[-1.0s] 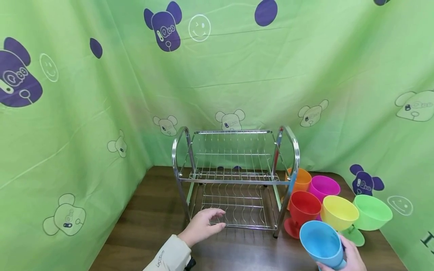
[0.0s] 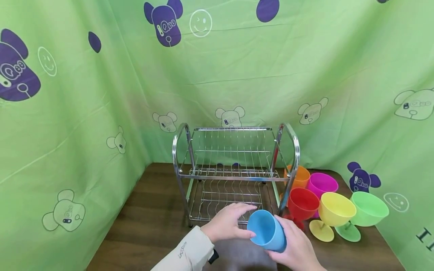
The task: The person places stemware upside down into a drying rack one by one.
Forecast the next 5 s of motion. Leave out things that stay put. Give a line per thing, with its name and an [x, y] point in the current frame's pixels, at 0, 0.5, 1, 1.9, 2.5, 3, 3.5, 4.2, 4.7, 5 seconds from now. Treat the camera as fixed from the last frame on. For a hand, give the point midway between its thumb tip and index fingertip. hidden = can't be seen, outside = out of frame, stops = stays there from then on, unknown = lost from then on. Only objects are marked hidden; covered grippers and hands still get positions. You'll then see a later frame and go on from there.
blue plastic goblet: [269, 233] [262, 231] [263, 237] [269, 226] [267, 213] [270, 212] [272, 211] [276, 222] [274, 218] [273, 218]
left hand: [267, 220] [271, 227] [273, 233] [264, 224] [254, 216] [254, 217] [255, 217] [260, 220] [255, 214] [255, 216]
right hand: [280, 234] [273, 231] [271, 233] [276, 228] [288, 232] [287, 225] [296, 217] [297, 214] [291, 217] [288, 217]

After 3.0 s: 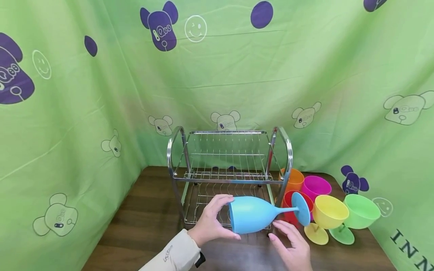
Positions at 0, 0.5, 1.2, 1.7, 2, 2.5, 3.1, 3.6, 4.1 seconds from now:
blue plastic goblet: [262, 214] [264, 212] [268, 223] [265, 219] [264, 219] [265, 218] [258, 218] [260, 209] [262, 201]
left hand: [248, 220] [249, 220] [254, 222] [249, 217] [249, 218] [255, 223] [255, 224] [245, 215] [218, 203]
right hand: [281, 227] [289, 219] [291, 216] [284, 219] [282, 219] [278, 216] [272, 215] [275, 208] [274, 200]

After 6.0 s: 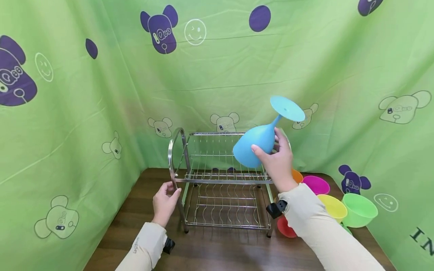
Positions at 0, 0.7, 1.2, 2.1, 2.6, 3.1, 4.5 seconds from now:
blue plastic goblet: [260, 141] [252, 129] [251, 130] [253, 150] stops
left hand: [189, 187] [189, 188] [189, 188] [190, 188] [190, 189] [191, 189] [204, 196]
right hand: [275, 136] [265, 121] [263, 123] [263, 144] [266, 144] [267, 145] [310, 183]

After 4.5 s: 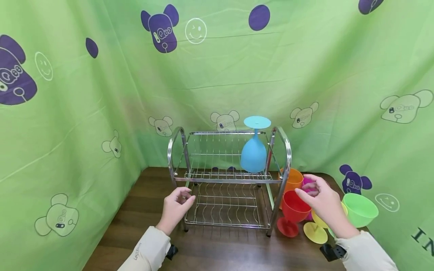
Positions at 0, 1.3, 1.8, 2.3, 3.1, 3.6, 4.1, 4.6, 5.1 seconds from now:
red plastic goblet: [294, 212] [294, 212] [295, 208] [295, 206] [298, 206] [300, 215] [291, 221] [274, 228] [264, 224]
left hand: [204, 195] [260, 212] [264, 222] [264, 222] [259, 215] [259, 215] [262, 214] stops
right hand: [310, 183] [308, 217] [304, 210] [308, 209] [307, 211] [311, 219] [300, 226] [282, 226] [270, 222]

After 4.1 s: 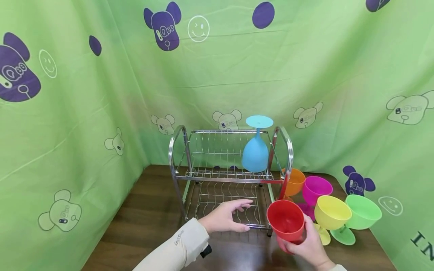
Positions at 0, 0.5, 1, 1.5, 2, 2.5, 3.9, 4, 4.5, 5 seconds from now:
red plastic goblet: [286, 224] [270, 225] [256, 218] [251, 218] [248, 215] [244, 202] [258, 204] [259, 202] [258, 201] [259, 191]
left hand: [263, 214] [265, 213] [265, 214] [260, 217] [248, 213] [238, 203] [246, 204] [247, 204] [248, 204] [219, 193]
right hand: [301, 227] [282, 227] [271, 222] [265, 219] [275, 212] [278, 214] unknown

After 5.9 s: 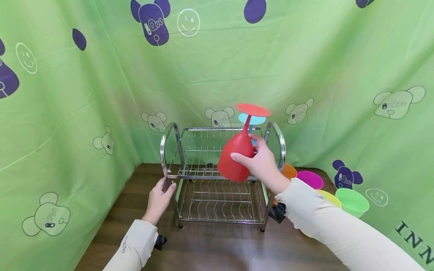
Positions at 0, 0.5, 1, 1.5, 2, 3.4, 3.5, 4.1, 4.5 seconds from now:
red plastic goblet: [239, 150] [223, 138] [217, 139] [218, 141] [217, 139] [216, 148] stops
left hand: [184, 181] [184, 184] [184, 185] [184, 188] [184, 189] [184, 192] [184, 191] [183, 187] [181, 188]
right hand: [253, 143] [233, 131] [226, 132] [226, 137] [225, 136] [228, 144] [229, 143] [247, 166] [286, 182]

